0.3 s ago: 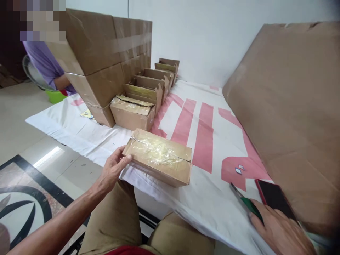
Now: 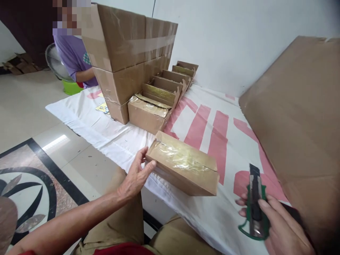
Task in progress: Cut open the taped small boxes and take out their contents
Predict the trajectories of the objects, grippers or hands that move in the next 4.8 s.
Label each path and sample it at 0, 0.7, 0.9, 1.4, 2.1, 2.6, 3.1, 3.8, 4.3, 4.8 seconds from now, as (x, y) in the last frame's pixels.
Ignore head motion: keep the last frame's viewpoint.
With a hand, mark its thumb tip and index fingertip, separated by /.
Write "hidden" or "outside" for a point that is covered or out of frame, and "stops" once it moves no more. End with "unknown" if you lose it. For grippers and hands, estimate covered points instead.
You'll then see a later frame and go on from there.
small taped cardboard box: (183, 164) (205, 177) (200, 176) (198, 176) (191, 176) (195, 176) (200, 176) (208, 187) (202, 189) (200, 183)
green utility knife: (261, 219) (255, 201) (249, 203) (214, 165) (189, 157) (202, 167) (306, 203) (264, 247) stops
left hand: (155, 159)/(150, 147) (172, 197)/(168, 163) (163, 170)/(162, 155) (170, 148)/(175, 143) (169, 149)/(174, 143) (168, 151)/(173, 144) (167, 150)/(168, 143) (160, 174)/(159, 175) (155, 179)/(159, 191) (152, 181)/(159, 193)

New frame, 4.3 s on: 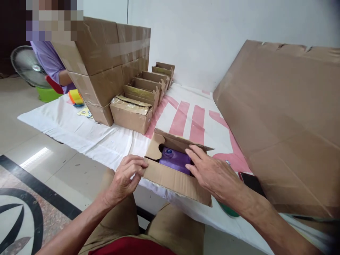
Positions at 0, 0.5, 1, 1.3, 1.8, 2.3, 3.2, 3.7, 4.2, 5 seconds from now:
small taped cardboard box: (177, 169) (176, 165) (183, 170) (180, 168) (184, 168) (181, 168) (159, 182) stops
purple tissue pack: (174, 160) (174, 160) (174, 160) (172, 159) (183, 158) (179, 159) (155, 157) (152, 142) (110, 144) (126, 127)
left hand: (139, 169)/(142, 177) (136, 170)/(142, 179) (162, 163)/(163, 168) (154, 154)/(156, 152) (151, 154)/(157, 138) (147, 153)/(157, 144) (142, 161)/(140, 130) (111, 149)/(114, 105) (98, 148)/(99, 134) (120, 133)/(116, 127)
right hand: (187, 162)/(183, 153) (214, 161)/(208, 163) (189, 168)/(182, 161) (186, 165)/(184, 168) (194, 153)/(193, 158) (192, 155)/(189, 162) (191, 180)/(188, 156) (157, 169)/(213, 110) (118, 155)/(126, 137) (130, 135)/(136, 129)

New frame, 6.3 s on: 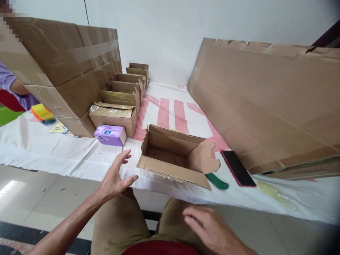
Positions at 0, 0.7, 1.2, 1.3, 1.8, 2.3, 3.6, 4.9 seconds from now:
small taped cardboard box: (174, 157) (178, 155) (131, 151) (108, 149) (103, 143) (101, 144) stops
small blue-edged white sticker: hidden hidden hidden hidden hidden hidden (145, 128) (169, 145)
left hand: (136, 173)/(131, 150) (158, 164)/(152, 146) (103, 159)/(87, 146) (80, 158)/(58, 148) (77, 144)/(61, 139) (73, 145)/(61, 140) (111, 162)/(88, 158) (115, 166)/(96, 158)
right hand: (187, 215)/(183, 222) (198, 171)/(204, 151) (151, 169)/(152, 151) (130, 167)/(130, 148) (124, 158)/(129, 137) (123, 161)/(130, 141) (145, 128)/(143, 129) (169, 144)/(169, 146)

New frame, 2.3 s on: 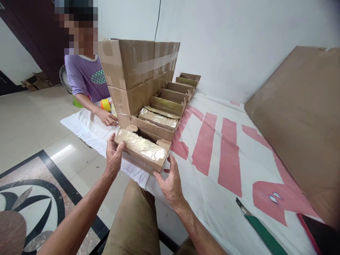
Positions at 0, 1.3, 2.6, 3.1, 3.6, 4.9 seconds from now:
small blue-edged white sticker: hidden (185, 143) (213, 174) (283, 205) hidden (263, 193)
left hand: (122, 140)/(114, 133) (145, 167)/(127, 154) (148, 172)/(134, 158) unknown
right hand: (157, 170)/(169, 153) (186, 144)/(182, 143) (214, 172)/(213, 174) (283, 208)/(278, 210) (263, 193)/(264, 186) (190, 198)/(186, 197)

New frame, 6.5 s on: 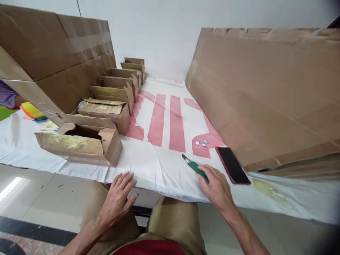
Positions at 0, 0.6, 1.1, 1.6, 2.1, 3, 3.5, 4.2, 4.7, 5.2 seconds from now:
small taped cardboard box: hidden hidden hidden hidden hidden (35, 134) (32, 135) outside (165, 155) (161, 151)
left hand: (135, 190)/(137, 181) (129, 193)/(133, 183) (127, 190)/(133, 177) (127, 190)/(132, 176) (119, 197)/(128, 182) outside outside/(2, 132) unknown
right hand: (197, 174)/(195, 168) (209, 178)/(208, 171) (175, 149)/(167, 147) (174, 168)/(168, 166) (157, 189)/(152, 182) (92, 193)/(79, 182) (53, 176)/(56, 151) outside/(59, 227) (187, 181)/(190, 169) (185, 176)/(185, 165)

